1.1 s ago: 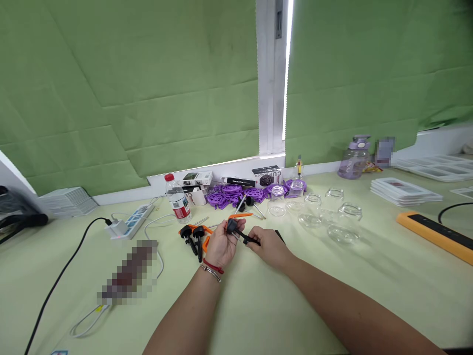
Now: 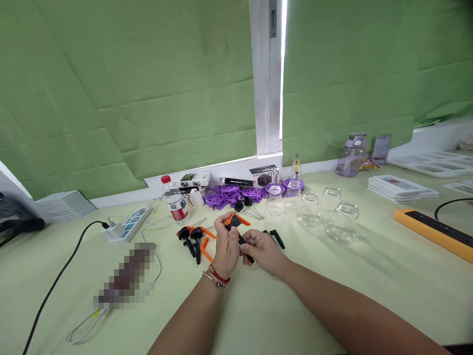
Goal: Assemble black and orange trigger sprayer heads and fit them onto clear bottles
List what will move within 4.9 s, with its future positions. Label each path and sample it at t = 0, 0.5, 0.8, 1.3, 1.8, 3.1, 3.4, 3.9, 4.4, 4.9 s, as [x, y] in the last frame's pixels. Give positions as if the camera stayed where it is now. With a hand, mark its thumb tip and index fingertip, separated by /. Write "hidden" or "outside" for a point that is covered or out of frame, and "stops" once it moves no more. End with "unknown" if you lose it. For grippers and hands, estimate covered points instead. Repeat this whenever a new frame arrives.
black sprayer head with orange trigger: [234, 223] [239, 221] [242, 220] [240, 221] [235, 224] [243, 257] stops
black L-shaped plastic handle: [247, 251] [249, 245] [252, 248] [252, 249] [244, 243] [238, 244] [240, 246] [240, 245] [242, 248] [242, 249]
left hand: [236, 227]/[232, 215] [261, 261]/[241, 214] [263, 264]/[243, 212] [265, 265]/[247, 214] [257, 253]/[239, 214] [240, 227]/[251, 240] [242, 228]/[250, 243] [244, 229]/[250, 244] [246, 230]/[252, 249] [248, 233]/[250, 254]
right hand: [238, 246]/[244, 246] [245, 241]/[246, 249] [248, 234]/[247, 245] [246, 235]/[247, 249] [258, 218]/[251, 225] [254, 231]/[252, 235] [246, 240]/[243, 242] [245, 244]/[243, 249] [244, 249]/[245, 250] [243, 255]/[245, 251]

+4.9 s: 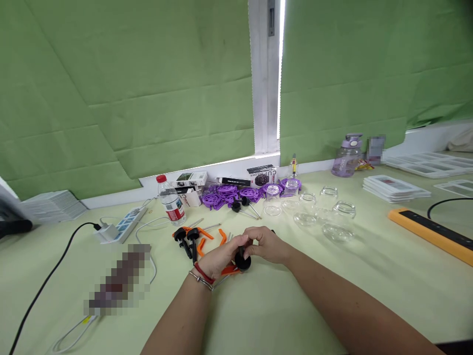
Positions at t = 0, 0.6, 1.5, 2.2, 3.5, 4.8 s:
black sprayer head with orange trigger: [242, 259] [242, 258] [243, 259] [241, 257] hidden [203, 223]
black L-shaped plastic handle: [239, 250] [239, 249] [239, 248] [235, 245] hidden [217, 229]
left hand: [246, 234]/[248, 255] [245, 234]/[251, 248] [243, 232]/[252, 246] [235, 229]/[251, 243] unknown
right hand: [241, 257]/[243, 252] [244, 258]/[246, 250] [246, 254]/[251, 250] [245, 252]/[251, 249] [256, 222]/[255, 219] [260, 223]/[258, 220]

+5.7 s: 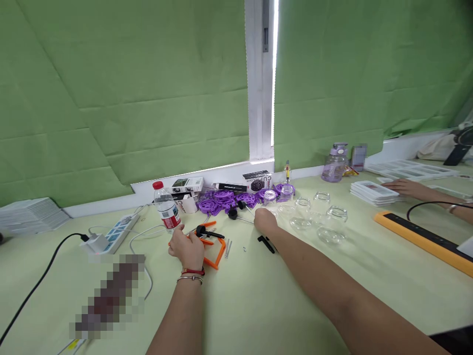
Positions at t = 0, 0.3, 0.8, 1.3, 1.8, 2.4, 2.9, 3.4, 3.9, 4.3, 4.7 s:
black sprayer head with metal tube: [242, 205] [228, 201] [186, 230] [190, 230] [191, 231] [223, 233] [225, 233] [226, 233] [233, 235] [238, 239] [240, 239]
orange trigger lever: [221, 250] [221, 250] [221, 250] [218, 244] [229, 241] [259, 222] [262, 214] [262, 213] [255, 223] [248, 231] [247, 234]
left hand: [190, 233]/[185, 225] [195, 226]/[191, 221] [194, 224]/[191, 226] [197, 225]/[194, 226] [199, 225]/[197, 226] [232, 230]/[228, 226] [235, 233]/[229, 226] [235, 233]/[230, 226] [245, 239]/[237, 226] [249, 244]/[241, 226] [248, 243]/[243, 228]
right hand: [261, 221]/[258, 221] [254, 217]/[253, 218] [233, 253]/[224, 249] [224, 256]/[225, 257] [241, 243]/[237, 241] [261, 229]/[258, 231] [264, 224]/[265, 221] [262, 224]/[262, 221] [260, 234]/[260, 226] [258, 241]/[256, 233] [257, 240]/[254, 233]

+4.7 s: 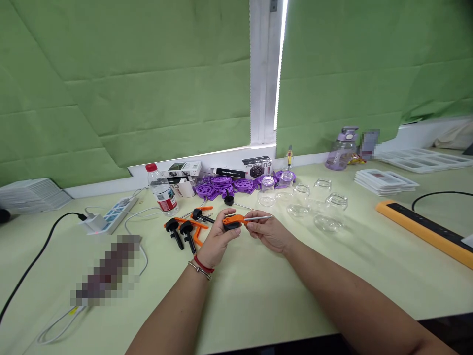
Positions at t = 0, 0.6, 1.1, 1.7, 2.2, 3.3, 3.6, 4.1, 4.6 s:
black sprayer head with metal tube: [232, 224] [205, 216] [208, 217] [212, 218] [217, 218] [243, 241] [240, 239] [228, 225] [217, 219]
orange trigger lever: [235, 218] [208, 206] [214, 208] [217, 209] [222, 211] [242, 234] [240, 233] [234, 217] [222, 210]
left hand: [239, 228]/[236, 212] [198, 207]/[207, 205] [201, 209]/[210, 207] [205, 208]/[214, 209] [209, 209]/[218, 209] [239, 224]/[248, 235] [237, 221]/[244, 234] [226, 216]/[231, 217] [212, 214]/[217, 212]
right hand: [249, 225]/[247, 218] [244, 228]/[239, 224] [230, 253]/[227, 256] [232, 264]/[233, 270] [228, 271]/[230, 276] [247, 226]/[242, 228] [245, 230]/[235, 230] [255, 215]/[248, 210] [260, 228]/[263, 227]

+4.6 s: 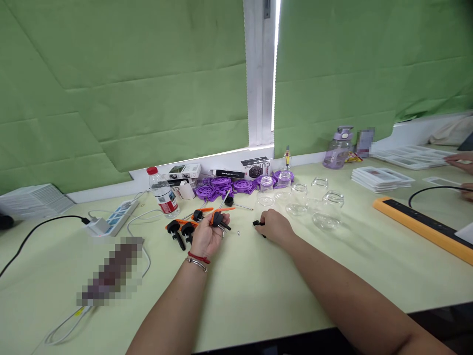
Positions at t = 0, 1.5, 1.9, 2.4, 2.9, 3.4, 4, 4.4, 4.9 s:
black sprayer head with metal tube: [217, 219] [219, 220] [219, 222] [221, 213] [227, 210] [231, 213] [229, 213] [236, 224] [237, 224]
black L-shaped plastic handle: [259, 224] [233, 232] [232, 235] [235, 233] [241, 232] [245, 235] [238, 227] [247, 238] [246, 237]
left hand: [213, 215]/[217, 212] [214, 214]/[219, 212] [213, 216]/[214, 212] [233, 222]/[221, 207] [247, 236]/[228, 199] [255, 250]/[231, 204] [247, 241]/[232, 206] [251, 244]/[239, 209] [249, 241]/[239, 209]
right hand: [259, 227]/[263, 227] [238, 237]/[241, 241] [235, 240]/[238, 244] [235, 234]/[236, 239] [241, 229]/[245, 237] [242, 226]/[243, 236] [239, 234]/[241, 240] stops

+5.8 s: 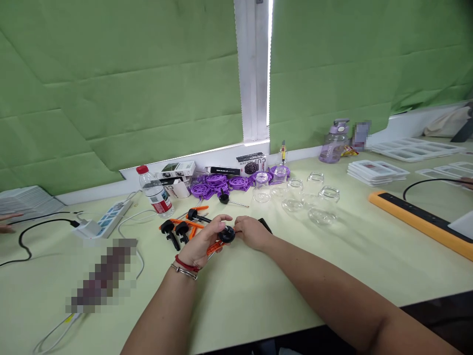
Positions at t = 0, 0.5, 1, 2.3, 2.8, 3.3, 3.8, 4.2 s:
black sprayer head with metal tube: [227, 234] [229, 240] stops
left hand: [224, 224]/[232, 219] [228, 224]/[236, 227] [231, 226]/[235, 234] [234, 228]/[238, 235] [231, 225]/[239, 232] stops

